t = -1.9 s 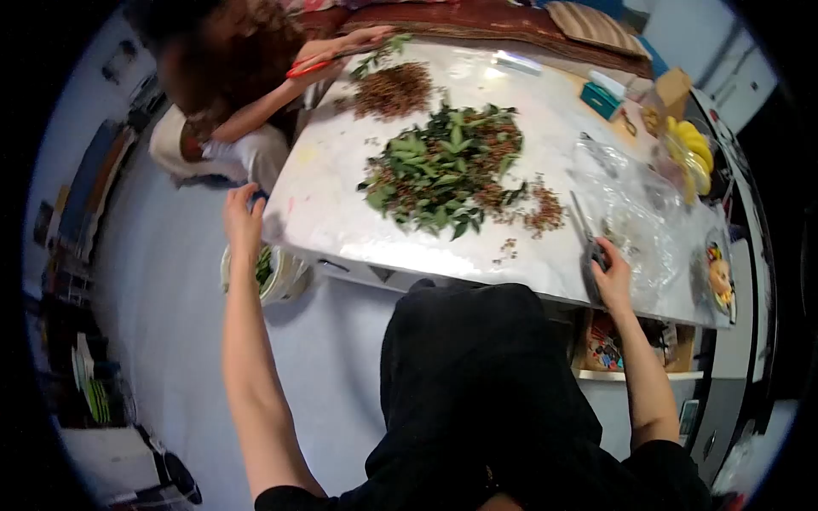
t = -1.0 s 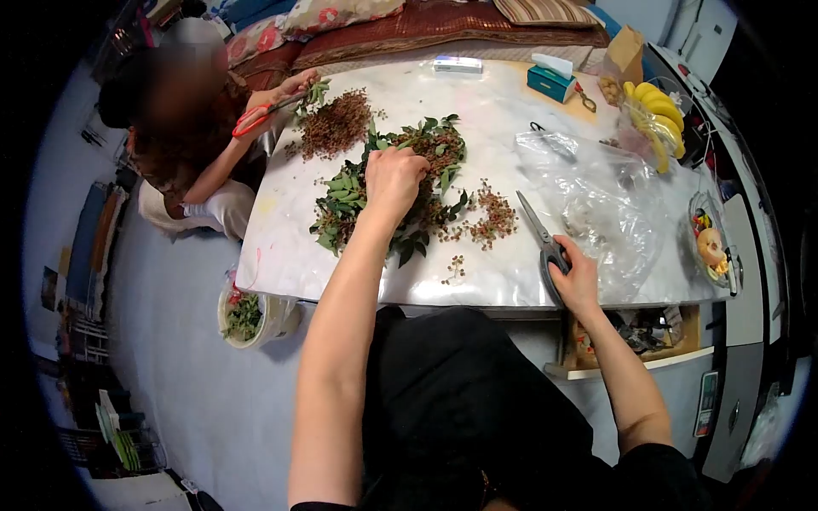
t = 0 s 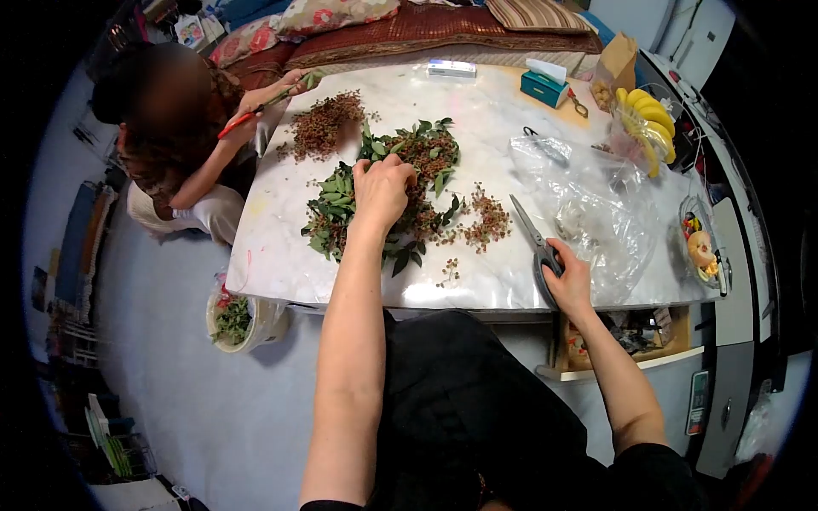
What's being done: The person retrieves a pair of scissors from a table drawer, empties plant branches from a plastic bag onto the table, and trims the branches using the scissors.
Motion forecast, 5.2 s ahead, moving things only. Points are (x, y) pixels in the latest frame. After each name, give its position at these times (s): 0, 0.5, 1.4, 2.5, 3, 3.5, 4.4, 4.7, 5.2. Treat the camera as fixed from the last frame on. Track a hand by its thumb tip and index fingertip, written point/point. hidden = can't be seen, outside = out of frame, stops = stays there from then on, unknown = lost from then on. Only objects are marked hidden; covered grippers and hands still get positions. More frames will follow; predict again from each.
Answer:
grey-handled scissors: (539, 247) (538, 245) (537, 246) (536, 246) (520, 238) (513, 247) (507, 244) (507, 238) (532, 240)
leafy branch with peppercorns: (414, 204) (414, 203) (421, 174) (431, 184) (423, 188) (428, 174) (433, 170) (453, 172) (467, 183)
left hand: (401, 183)/(408, 180) (396, 185)/(408, 179) (390, 145)/(390, 142) (395, 157)/(395, 155) (389, 162)/(384, 155) (388, 152)/(389, 143) (398, 144)/(393, 144) (421, 156)/(418, 157) (448, 174)/(448, 170)
right hand: (544, 266)/(551, 240) (543, 266)/(550, 239) (543, 266)/(549, 240) (541, 267)/(547, 240) (526, 265)/(529, 232) (511, 268)/(511, 242) (505, 268)/(504, 240) (511, 257)/(502, 237) (537, 260)/(524, 241)

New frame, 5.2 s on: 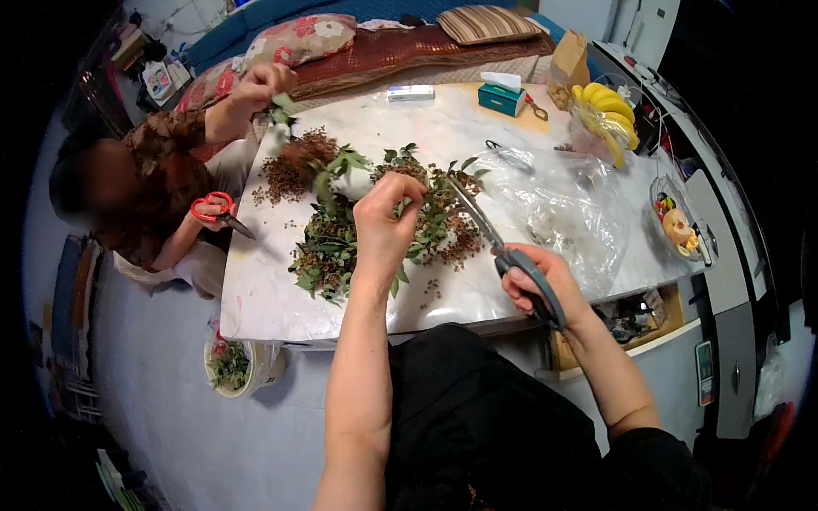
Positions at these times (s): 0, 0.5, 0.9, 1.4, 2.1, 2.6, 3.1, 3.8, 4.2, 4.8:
grey-handled scissors: (501, 250) (530, 238) (528, 245) (538, 245) (534, 244) (537, 243) (535, 240) (530, 244) (534, 240) (514, 257)
leafy branch with peppercorns: (432, 207) (444, 217) (447, 216) (455, 222) (460, 220) (463, 220) (461, 220) (463, 220) (447, 216) (436, 205)
left hand: (414, 201)/(412, 197) (428, 209)/(430, 194) (428, 207)/(432, 200) (441, 210)/(443, 208) (447, 212)/(453, 211) (450, 213)/(454, 213) (449, 210)/(451, 212) (449, 211)/(453, 212) (433, 208)/(439, 203) (414, 195)/(408, 194)
right hand: (509, 269)/(495, 253) (534, 257)/(526, 238) (533, 265)/(524, 249) (548, 263)/(535, 244) (551, 269)/(542, 242) (545, 253)/(552, 266) (538, 251)/(546, 263) (533, 258)/(541, 269) (536, 251)/(535, 259) (525, 276)/(514, 273)

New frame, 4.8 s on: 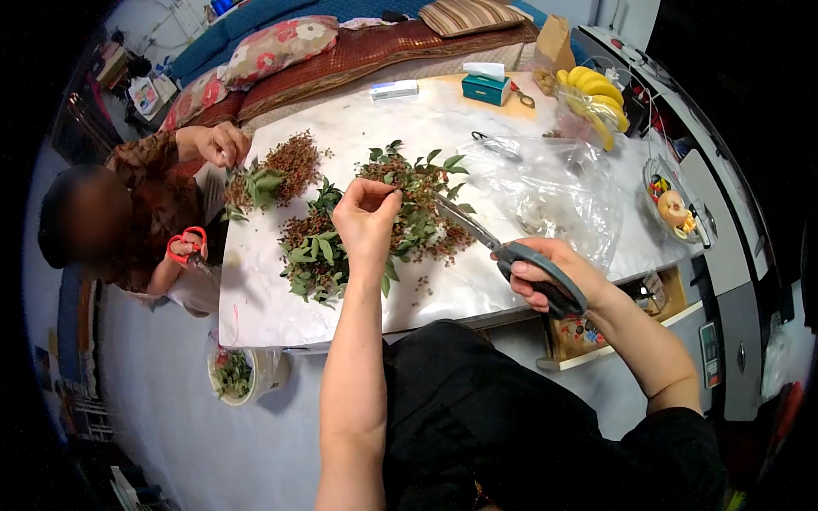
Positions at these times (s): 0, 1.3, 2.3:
grey-handled scissors: (500, 250) (482, 241) (476, 247)
leafy branch with peppercorns: (419, 202) (435, 190) (424, 194)
left hand: (396, 194)/(390, 193) (413, 194)/(407, 198) (407, 195)/(401, 197)
right hand: (511, 270)/(501, 267) (486, 258)/(476, 253) (470, 260)/(476, 234)

